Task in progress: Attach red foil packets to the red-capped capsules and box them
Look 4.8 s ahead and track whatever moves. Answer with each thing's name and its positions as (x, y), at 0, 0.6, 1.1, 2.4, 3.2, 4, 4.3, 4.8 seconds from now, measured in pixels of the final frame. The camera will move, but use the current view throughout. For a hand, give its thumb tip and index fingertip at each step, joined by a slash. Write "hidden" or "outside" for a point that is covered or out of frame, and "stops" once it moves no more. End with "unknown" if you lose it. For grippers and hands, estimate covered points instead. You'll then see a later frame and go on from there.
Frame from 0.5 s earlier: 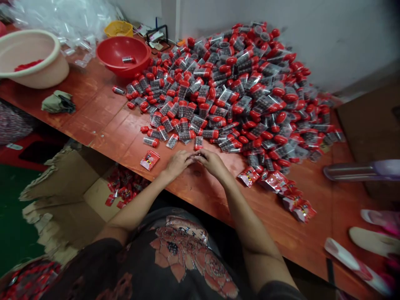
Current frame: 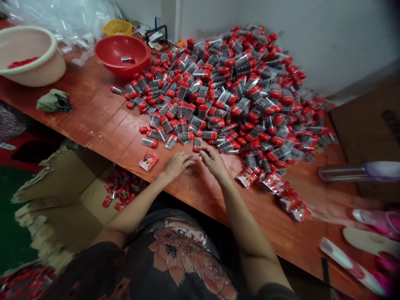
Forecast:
clear capsule of dark beads: (191, 158) (193, 158) (187, 156) (181, 154) (180, 156) (180, 155) (179, 151) (180, 149)
left hand: (193, 163)/(194, 157) (195, 162)/(196, 158) (191, 158)/(192, 155) (183, 156)/(184, 152) (184, 158)/(185, 153) (184, 158)/(185, 153) (184, 153)/(184, 148) (186, 151)/(187, 148)
right hand: (200, 152)/(195, 150) (200, 150)/(198, 140) (193, 141)/(189, 133) (200, 131)/(195, 130) (192, 129)/(188, 125) (188, 133)/(186, 133) (191, 133)/(187, 133) (185, 147)/(181, 146)

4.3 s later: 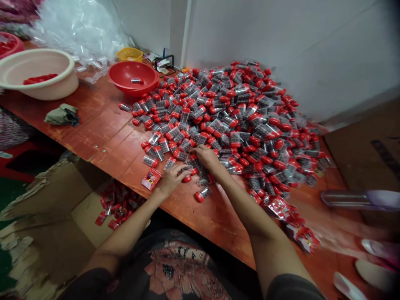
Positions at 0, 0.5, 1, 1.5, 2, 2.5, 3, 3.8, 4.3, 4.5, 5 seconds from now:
clear capsule of dark beads: (185, 170) (185, 168) (184, 171) (183, 175) (184, 175) (181, 174) (179, 173) (176, 173) (176, 172) (178, 173) (178, 170)
left hand: (189, 172)/(190, 167) (192, 171)/(193, 167) (189, 173)/(190, 168) (189, 177)/(190, 170) (190, 177)/(192, 170) (187, 176)/(188, 170) (184, 175)/(186, 169) (181, 175)/(181, 170) (182, 175)/(183, 169) (184, 175)/(186, 169) (185, 171)/(187, 166)
right hand: (196, 151)/(191, 150) (192, 166)/(187, 165) (195, 151)/(195, 151) (197, 156)/(193, 154) (191, 174)/(186, 172) (194, 154)/(186, 145) (185, 152)/(186, 148) (177, 157)/(173, 153) (181, 154)/(178, 151) (184, 167)/(178, 166) (187, 172)/(180, 159)

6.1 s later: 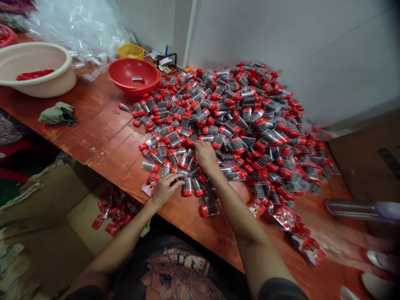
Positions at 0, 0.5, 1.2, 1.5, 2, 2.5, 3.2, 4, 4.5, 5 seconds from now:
clear capsule of dark beads: (178, 180) (179, 180) (179, 180) (179, 180) (166, 176) (149, 168) (146, 162) (129, 144) (127, 151) (134, 155)
left hand: (183, 183)/(184, 176) (183, 183)/(184, 176) (184, 183)/(185, 176) (183, 183)/(184, 176) (172, 177)/(172, 169) (154, 168)/(153, 161) (151, 164)/(150, 158) (135, 147)/(135, 139) (131, 153)/(131, 146) (138, 158)/(137, 149)
right hand: (198, 147)/(194, 144) (192, 152)/(195, 145) (196, 153)/(188, 148) (205, 149)/(201, 144) (194, 145)/(192, 143) (190, 136)/(184, 132) (182, 139)/(177, 136) (184, 139)/(181, 138) (186, 136)/(184, 138) (179, 134)/(177, 131)

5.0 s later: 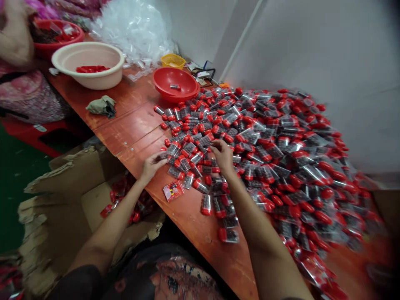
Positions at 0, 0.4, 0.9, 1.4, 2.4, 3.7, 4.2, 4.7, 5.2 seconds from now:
clear capsule of dark beads: (162, 157) (164, 162) (154, 159) (151, 157) (150, 177) (224, 249) (241, 280) (246, 284) (245, 280)
red capsule cap: hidden hidden hidden hidden (194, 186) (241, 250) (253, 280) (255, 286) (255, 280)
left hand: (166, 161)/(166, 152) (167, 167)/(169, 157) (157, 163)/(159, 155) (156, 161)/(156, 151) (154, 181)/(155, 170) (220, 260)/(226, 236) (239, 288)/(247, 265) (241, 290)/(250, 270) (249, 296)/(246, 252)
right hand: (209, 146)/(207, 142) (169, 159)/(164, 150) (174, 134)/(174, 136) (163, 132)/(163, 132) (194, 180)/(192, 172) (241, 259)/(243, 238) (257, 290)/(261, 275) (258, 295)/(261, 280) (229, 286)/(260, 270)

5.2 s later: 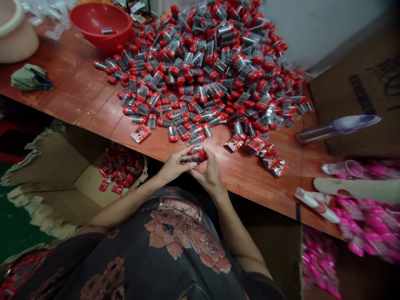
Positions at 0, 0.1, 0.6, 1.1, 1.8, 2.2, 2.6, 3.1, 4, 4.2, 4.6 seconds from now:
clear capsule of dark beads: (196, 157) (192, 165) (186, 169) (204, 159) (214, 156) stops
red capsule cap: (202, 155) (198, 158) (187, 161) (208, 153) (214, 150) stops
red foil packet: (140, 133) (140, 133) (140, 133) (140, 133) (143, 135) (139, 132) (140, 134) (141, 135) (148, 129) (166, 177) (147, 171)
left hand: (197, 162)/(197, 144) (193, 154)/(198, 146) (188, 152)/(192, 147) (163, 140)/(164, 137) (141, 130)/(138, 130) (142, 129)/(142, 128) (140, 130)/(139, 129) (141, 133)/(139, 125) (137, 134)/(132, 123) (123, 141)/(120, 132) (107, 171)/(106, 168)
right hand: (188, 168)/(203, 146) (186, 171)/(197, 148) (182, 174)/(187, 159) (200, 165)/(207, 149) (167, 146)/(162, 140) (147, 131)/(145, 129) (147, 132)/(146, 131) (148, 133)/(146, 134) (157, 127)/(156, 121) (152, 153)/(152, 156) (156, 163)/(160, 171)

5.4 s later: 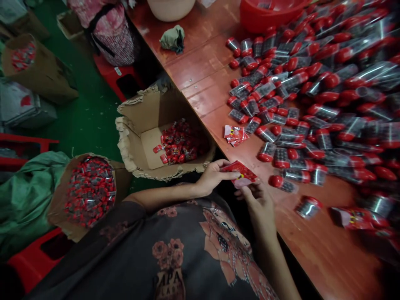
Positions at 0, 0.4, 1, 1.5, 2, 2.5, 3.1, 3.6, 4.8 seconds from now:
clear capsule of dark beads: (307, 208) (307, 208) (307, 208) (307, 208) (307, 208) (311, 204) (281, 195) (287, 196) (282, 195)
red capsule cap: (312, 203) (312, 203) (312, 203) (312, 203) (312, 203) (318, 198) (275, 183) (282, 184) (274, 183)
red foil packet: (240, 173) (258, 214) (285, 241) (275, 175) (283, 179) (285, 182) (277, 174) (274, 173) (294, 177)
left hand: (242, 176)/(236, 169) (225, 187)/(223, 173) (217, 177)/(216, 171) (279, 201)/(280, 187) (300, 191)/(294, 182) (299, 193)/(293, 185) (293, 179)/(294, 177) (285, 174)/(288, 172) (310, 190)/(300, 178)
right hand: (242, 184)/(244, 179) (257, 187)/(255, 193) (267, 187)/(267, 196) (286, 185)/(275, 185) (299, 197)/(291, 194) (323, 208)/(321, 201) (299, 204)/(302, 191) (304, 205)/(308, 193) (301, 206)/(303, 196)

